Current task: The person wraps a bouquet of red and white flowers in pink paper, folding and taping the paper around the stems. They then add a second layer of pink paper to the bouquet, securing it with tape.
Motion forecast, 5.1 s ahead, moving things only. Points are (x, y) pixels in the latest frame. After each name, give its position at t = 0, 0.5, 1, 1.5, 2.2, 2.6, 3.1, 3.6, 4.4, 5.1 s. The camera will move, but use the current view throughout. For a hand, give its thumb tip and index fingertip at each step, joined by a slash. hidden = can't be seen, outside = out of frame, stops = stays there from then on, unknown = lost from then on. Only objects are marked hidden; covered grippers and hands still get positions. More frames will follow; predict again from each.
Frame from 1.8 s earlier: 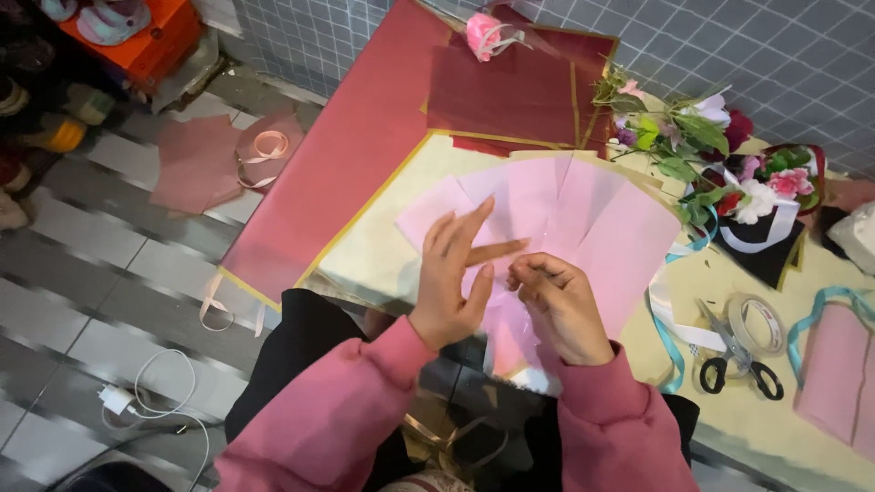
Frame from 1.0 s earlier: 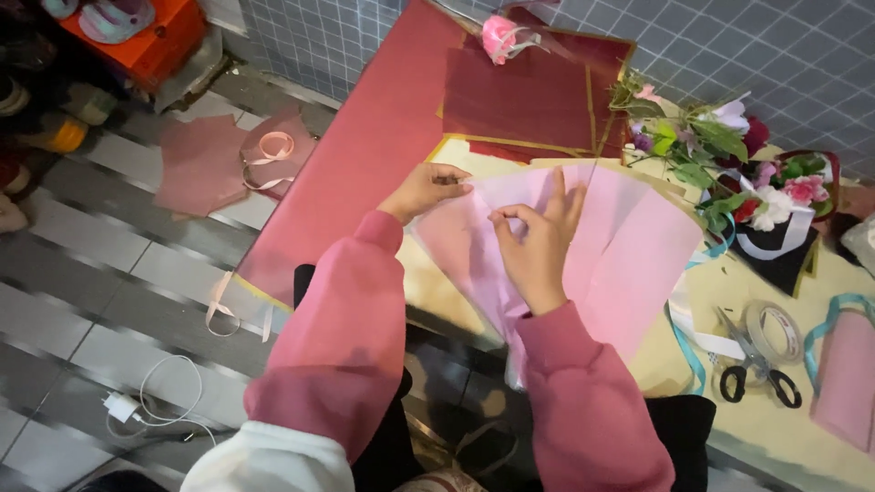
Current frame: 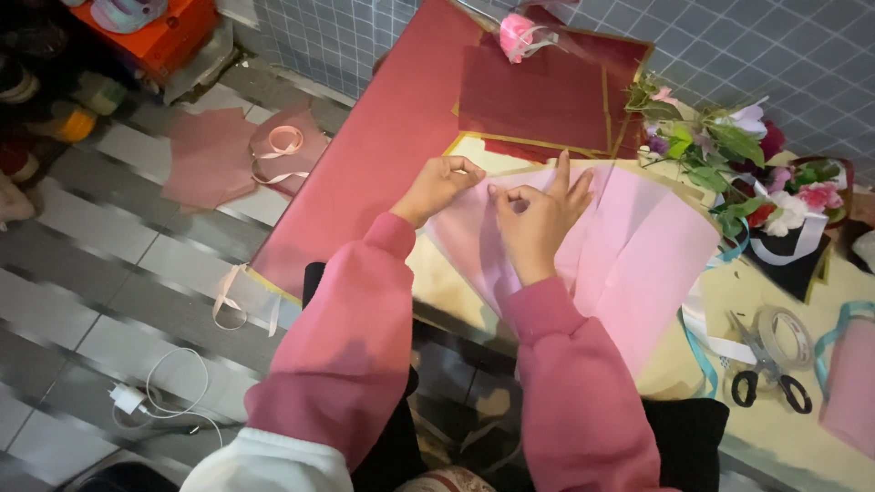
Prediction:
bouquet of red and white flowers in pink paper with foam base: (580, 253) (579, 253) (581, 251) (569, 259) (586, 274) (578, 261) (617, 237) (673, 203) (759, 181) (603, 255)
left hand: (481, 175)/(486, 175) (488, 184)/(484, 177) (483, 172)/(484, 171) (498, 183)/(494, 166) (544, 209)/(548, 163) (604, 390)/(615, 326) (672, 401)/(687, 355) (662, 378)/(686, 339) (633, 355)/(649, 308) (543, 377)/(519, 362)
right hand: (494, 193)/(504, 201) (502, 197)/(526, 205) (521, 220)/(537, 217) (654, 273)/(664, 266) (657, 348)/(637, 365) (592, 383)/(589, 381) (616, 365)/(633, 388) (625, 350)/(629, 333) (679, 325)/(708, 309) (567, 363)/(601, 330)

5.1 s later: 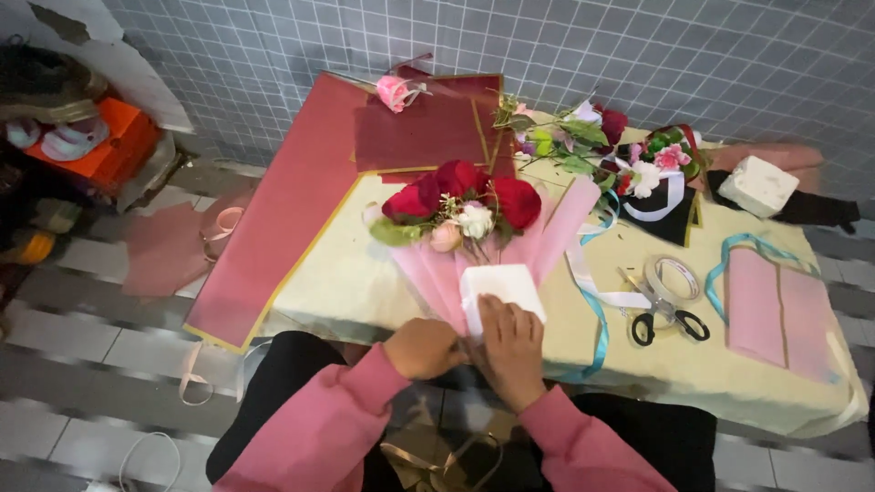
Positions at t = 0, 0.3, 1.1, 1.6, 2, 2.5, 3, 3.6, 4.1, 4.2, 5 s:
left hand: (464, 360)/(445, 354) (418, 319)/(397, 324) (429, 327)/(438, 308) (459, 310)/(450, 286) (477, 323)/(443, 305) (471, 332)/(447, 306) (469, 335)/(443, 317) (463, 335)/(442, 317) (463, 334)/(426, 315) (463, 336)/(420, 318) (464, 337)/(420, 321)
right hand: (466, 336)/(481, 298) (452, 362)/(455, 313) (509, 332)/(554, 303) (496, 332)/(528, 302) (486, 312)/(479, 295) (450, 309)/(456, 301) (447, 314)/(448, 302) (460, 290)/(462, 286) (452, 315)/(440, 291) (447, 318)/(432, 282) (447, 313)/(433, 291)

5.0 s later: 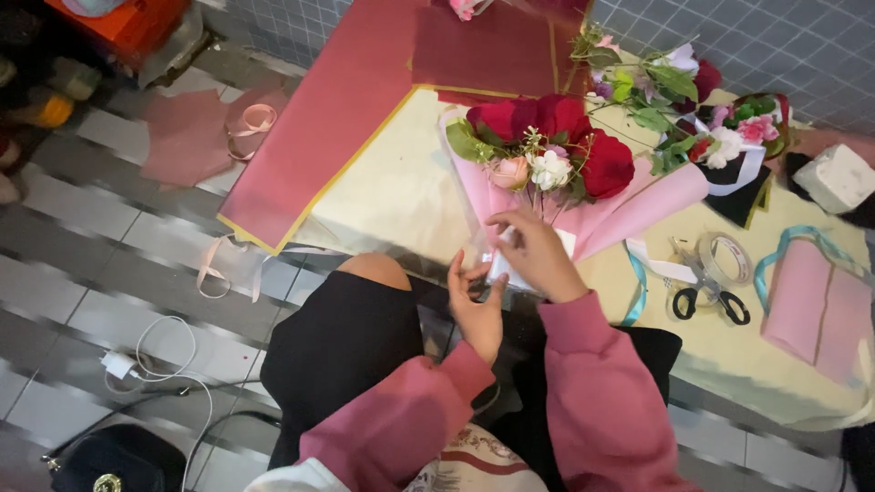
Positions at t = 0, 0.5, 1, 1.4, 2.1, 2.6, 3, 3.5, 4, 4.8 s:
bouquet of red and white flowers in pink paper with foam base: (541, 193) (543, 193) (543, 195) (543, 194) (542, 197) (545, 200) (547, 200) (553, 200) (559, 199) (561, 190)
left hand: (505, 277)/(462, 252) (507, 276)/(461, 252) (506, 277)/(464, 252) (507, 280)/(464, 254) (509, 280)/(466, 255) (510, 284)/(481, 260) (510, 284)/(496, 260) (512, 280)/(496, 257) (510, 264)/(503, 239) (518, 257)/(511, 226)
right hand: (497, 249)/(487, 223) (518, 256)/(523, 243) (514, 260)/(498, 260) (491, 257)/(493, 260) (474, 246)/(484, 252) (470, 234)/(472, 239) (603, 252)/(640, 230) (566, 283)/(596, 276) (569, 280)/(589, 273) (564, 262)/(584, 256)

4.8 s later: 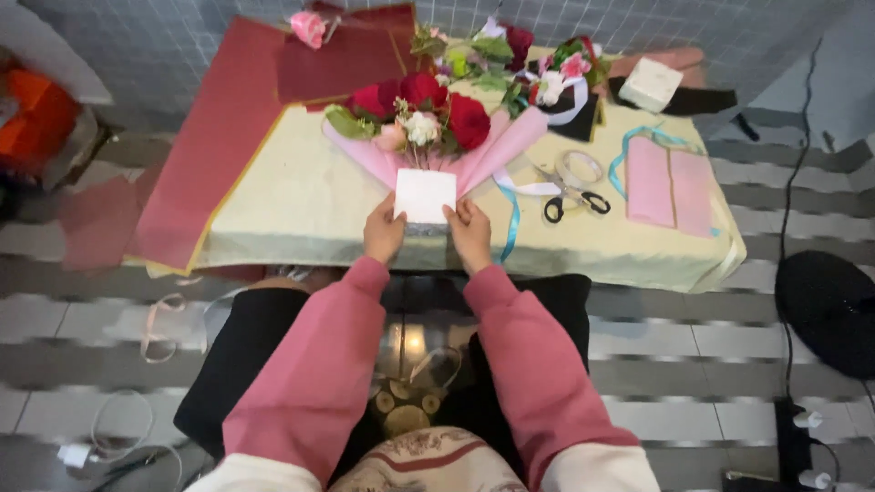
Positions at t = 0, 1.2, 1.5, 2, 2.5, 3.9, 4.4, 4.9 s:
bouquet of red and white flowers in pink paper with foam base: (425, 149) (417, 114) stops
pink wrapping sheet with gold border: (669, 186) (583, 56) (420, 145) (433, 144) (443, 129) (431, 173) (432, 183) (437, 181)
left hand: (408, 214)/(396, 192) (418, 127)/(428, 111) (337, 98)/(384, 102) (387, 134)/(382, 126) (381, 110)/(387, 113) (417, 173)/(419, 142) (415, 199)/(416, 165) (409, 168)/(411, 164)
right hand: (445, 205)/(467, 200) (586, 131)/(590, 111) (485, 139)/(473, 137) (498, 138)/(487, 134) (495, 141)/(496, 147) (440, 196)/(448, 165) (455, 198)/(455, 184) (468, 172)/(466, 167)

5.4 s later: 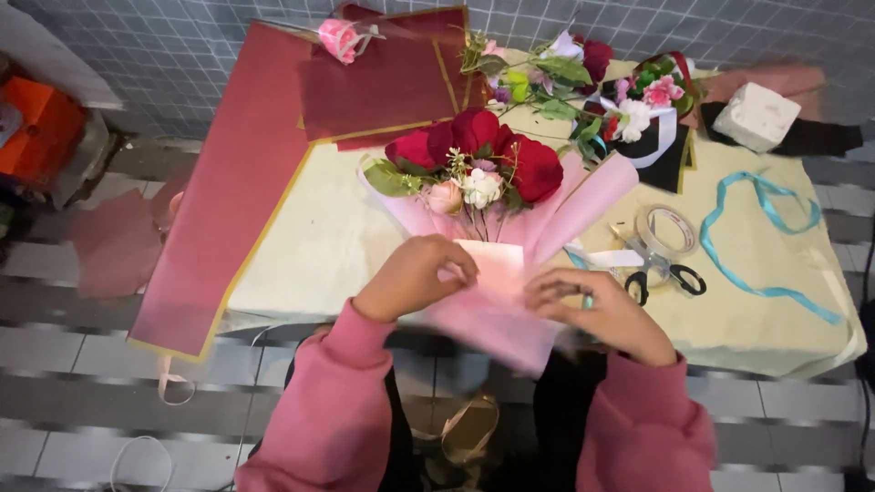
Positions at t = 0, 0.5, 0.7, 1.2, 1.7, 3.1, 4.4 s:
pink wrapping sheet with gold border: (495, 312) (500, 371) (468, 349) (503, 271) (523, 198) (450, 205) (503, 203)
left hand: (466, 285)/(474, 277) (458, 271)/(462, 261) (420, 245)/(426, 239) (408, 255)/(414, 244) (444, 245)/(449, 243) (417, 281)/(417, 281) (431, 254)/(424, 247)
right hand: (550, 292)/(532, 281) (498, 347)/(499, 353) (474, 390)/(460, 389) (583, 233)/(577, 217) (511, 254)/(535, 227) (481, 272)/(485, 269) (492, 274)/(490, 264)

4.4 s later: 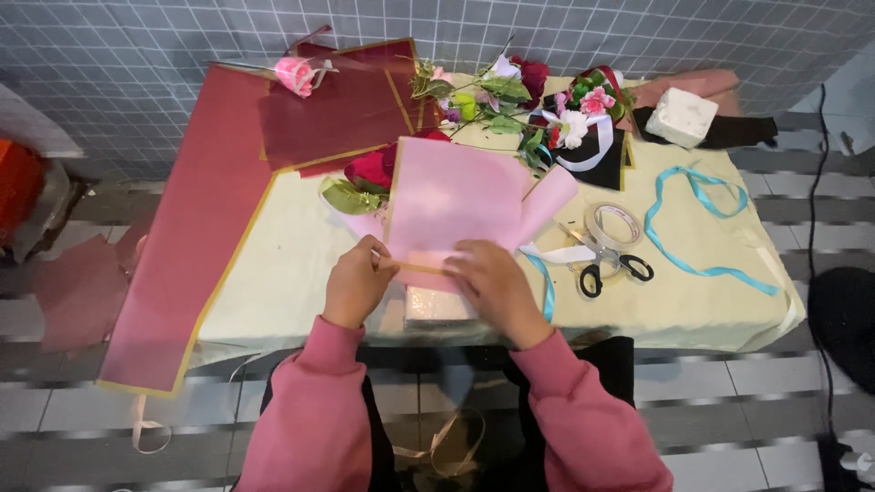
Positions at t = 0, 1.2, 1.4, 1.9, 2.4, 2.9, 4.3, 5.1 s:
pink wrapping sheet with gold border: (455, 213) (453, 215) (451, 216) (448, 216) (447, 216) (448, 216) (442, 218) (461, 231)
left hand: (394, 268)/(386, 262) (391, 272)/(388, 271) (390, 273)/(386, 272) (386, 276)/(387, 273) (383, 287)/(384, 280) (380, 289)/(385, 283) (383, 285)/(372, 269) (430, 293)/(440, 290)
right hand: (450, 280)/(448, 271) (424, 304)/(409, 279) (423, 307)/(410, 281) (425, 304)/(409, 281) (425, 304)/(407, 283) (425, 305)/(408, 283) (472, 302)/(457, 287) (500, 291)/(481, 285)

